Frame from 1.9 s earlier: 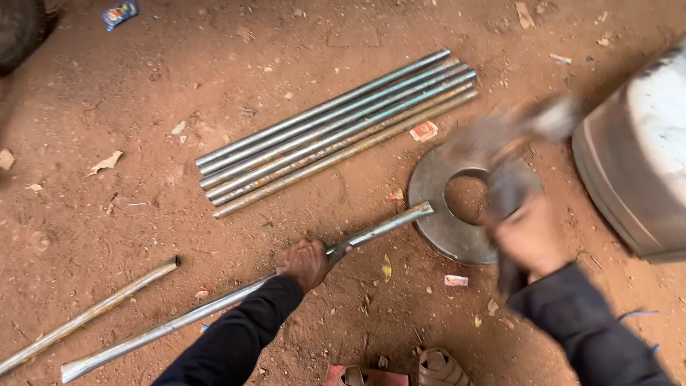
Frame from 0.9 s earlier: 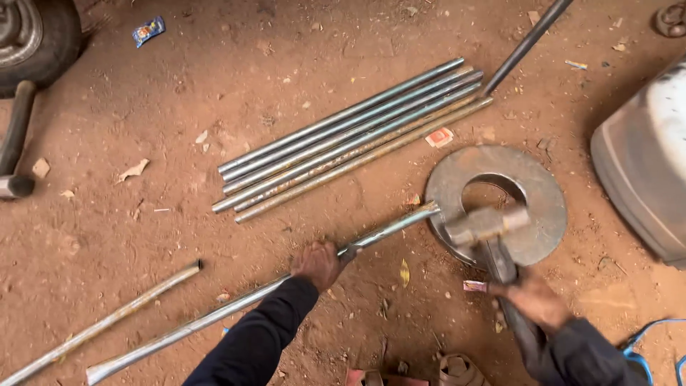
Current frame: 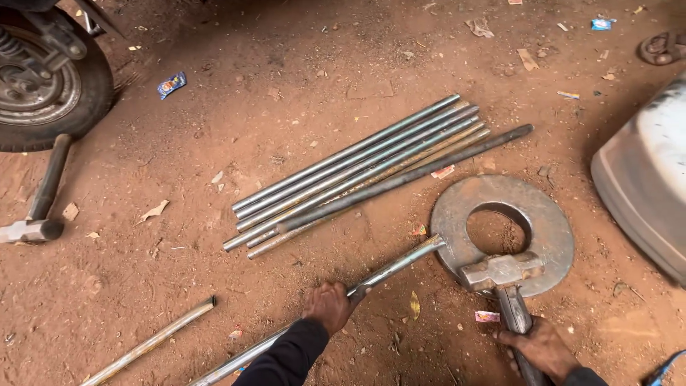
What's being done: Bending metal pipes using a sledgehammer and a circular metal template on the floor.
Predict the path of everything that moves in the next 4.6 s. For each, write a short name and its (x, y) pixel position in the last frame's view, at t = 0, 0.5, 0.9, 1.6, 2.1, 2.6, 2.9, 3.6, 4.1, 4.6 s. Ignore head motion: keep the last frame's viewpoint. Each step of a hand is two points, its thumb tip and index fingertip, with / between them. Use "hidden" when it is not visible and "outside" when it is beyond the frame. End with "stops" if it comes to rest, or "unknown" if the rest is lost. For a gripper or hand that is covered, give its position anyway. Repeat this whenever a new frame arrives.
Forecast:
sledgehammer with dark handle: (511, 300) (515, 309) (515, 311) (511, 309) (510, 301) (467, 257) (498, 288) (508, 299) (520, 310) (526, 311)
shiny silver pipe with flattened ends: (295, 327) (304, 320) (312, 300) (312, 309) (278, 319) (252, 342) (249, 331) (250, 308) stops
left hand: (364, 293)/(338, 301) (365, 298)/(338, 302) (353, 290)/(338, 280) (351, 305)/(336, 284) (329, 304)/(322, 285) (326, 308)/(316, 279) (289, 318)/(293, 297) (163, 353)/(153, 336) (240, 322)/(238, 317) (304, 265)/(295, 266)
right hand: (499, 335)/(510, 341) (504, 339)/(516, 341) (501, 339)/(514, 338) (497, 339)/(506, 332) (505, 341)/(516, 350) (472, 312)/(481, 312) (497, 325)/(507, 325) (500, 336)/(515, 339) (517, 353)/(524, 337) (521, 346)/(536, 334)

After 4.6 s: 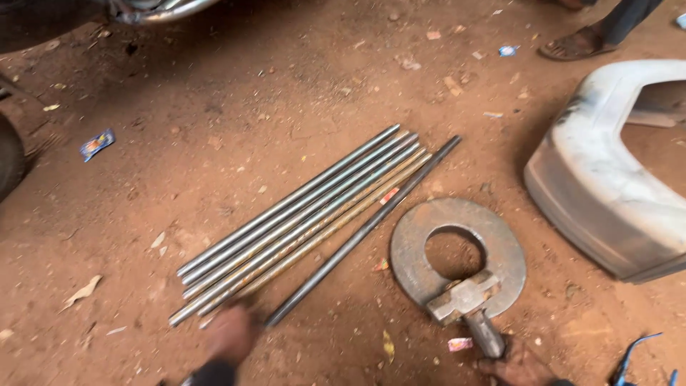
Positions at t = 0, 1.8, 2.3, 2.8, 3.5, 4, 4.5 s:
sledgehammer with dark handle: (480, 325) (485, 328) (483, 323) (482, 325) (483, 307) (498, 295) (474, 314)
dark grey metal pipe: (367, 229) (344, 342) (336, 346) (308, 369) (286, 385) outside (292, 377)
left hand: (257, 321)/(247, 324) outside (346, 347)/(342, 350) (317, 374)/(308, 376) outside outside (303, 365)/(301, 376)
right hand: (481, 363)/(493, 346) (484, 362)/(501, 339) (480, 359)/(500, 334) (479, 358)/(494, 343) (479, 338)/(481, 316) (488, 327)/(496, 298) (472, 344)/(478, 324)

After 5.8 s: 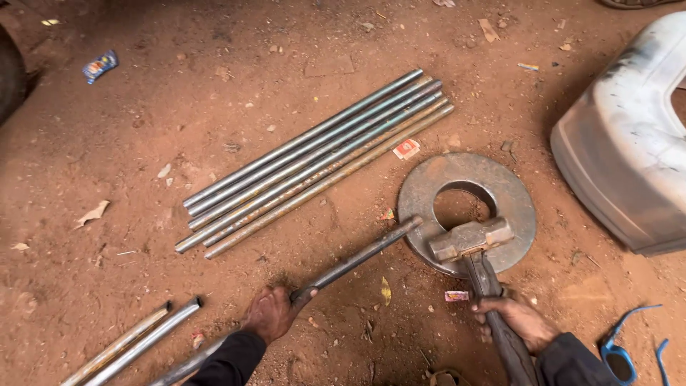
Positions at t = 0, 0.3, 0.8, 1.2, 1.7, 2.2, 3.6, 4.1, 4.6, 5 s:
sledgehammer with dark handle: (480, 270) (483, 221) (480, 221) (643, 112) (493, 195) (471, 199) (472, 226) (483, 272) (480, 274) (539, 197)
dark grey metal pipe: (284, 306) (280, 313) (269, 312) (282, 308) (283, 303) (280, 307) (287, 298) (293, 302) (292, 299) (283, 302)
left hand: (290, 301)/(311, 286) (310, 303)/(282, 306) (299, 297)/(280, 287) (308, 298)/(281, 299) (297, 292)/(287, 291) (294, 300)/(300, 284) (299, 299)/(283, 297) (305, 306)/(289, 289) (303, 295)/(291, 296) (308, 292)/(297, 289)
right hand: (476, 304)/(478, 293) (469, 261)/(476, 224) (465, 263)/(473, 229) (577, 142)/(578, 145) (478, 238)/(488, 198) (463, 221)/(468, 185) (473, 267)/(474, 250) (499, 316)/(498, 282) (484, 316)/(486, 280) (508, 246)/(520, 223)

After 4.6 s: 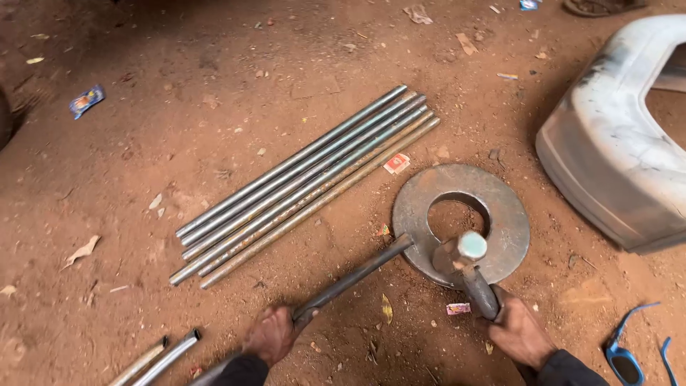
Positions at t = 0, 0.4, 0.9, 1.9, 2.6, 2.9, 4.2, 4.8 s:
sledgehammer with dark handle: (476, 283) (524, 206) (465, 206) (450, 241) (462, 246) (486, 277) (479, 247) (467, 261)
dark grey metal pipe: (289, 320) (280, 323) (271, 338) (259, 346) (265, 352) (267, 340) (315, 287) (269, 328)
left hand: (300, 315)/(288, 316) (305, 311)/(294, 309) (299, 318)/(284, 320) (301, 323)/(289, 318) (310, 316)/(297, 327) (314, 321)/(292, 325) (291, 295)/(299, 306) (304, 311)/(293, 314)
right hand: (482, 325)/(482, 288) (498, 255)/(508, 232) (458, 244)/(462, 226) (442, 270)/(444, 267) (460, 277)/(459, 259) (480, 311)/(482, 299) (405, 263)/(402, 238) (447, 265)/(459, 243)

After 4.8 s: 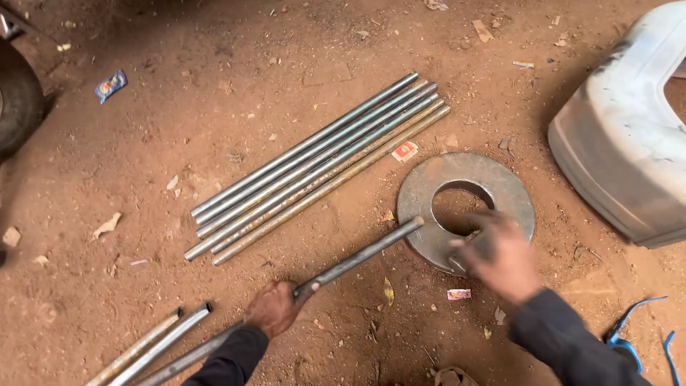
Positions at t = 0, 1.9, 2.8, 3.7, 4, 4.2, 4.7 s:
sledgehammer with dark handle: (474, 247) hidden (452, 230) (487, 196) (490, 166) (457, 208) (468, 185)
dark grey metal pipe: (279, 303) (301, 283) (253, 323) (259, 323) (253, 326) (259, 327) (250, 327)
left hand: (312, 289)/(303, 292) (316, 277)/(301, 278) (318, 291)/(300, 289) (325, 285)/(302, 294) (323, 286)/(298, 298) (326, 290)/(303, 287) (320, 288)/(295, 299)

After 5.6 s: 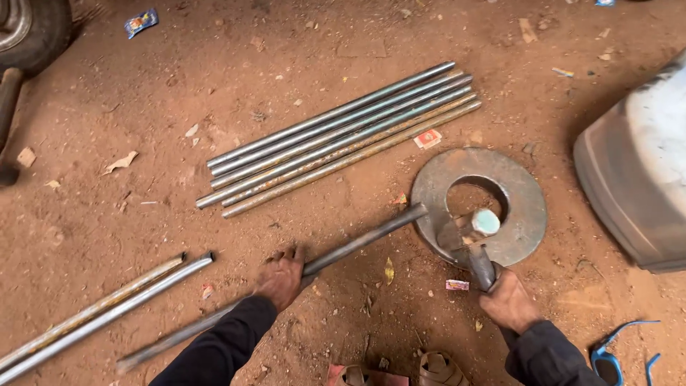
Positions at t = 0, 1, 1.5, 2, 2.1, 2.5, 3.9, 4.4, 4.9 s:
sledgehammer with dark handle: (478, 257) (482, 260) (468, 233) (458, 214) (479, 239) (563, 177) (471, 224) (495, 274) (493, 272)
dark grey metal pipe: (273, 286) (251, 279) (277, 266) (287, 261) (260, 276) (241, 285) (251, 284) (263, 279) (276, 285)
left hand: (317, 273)/(299, 252) (321, 257)/(306, 251) (316, 252)/(295, 252) (303, 259)/(294, 249) (307, 261)/(292, 258) (321, 258)/(295, 264) (329, 259)/(306, 266) (312, 263)/(301, 257) (322, 276)/(303, 252)

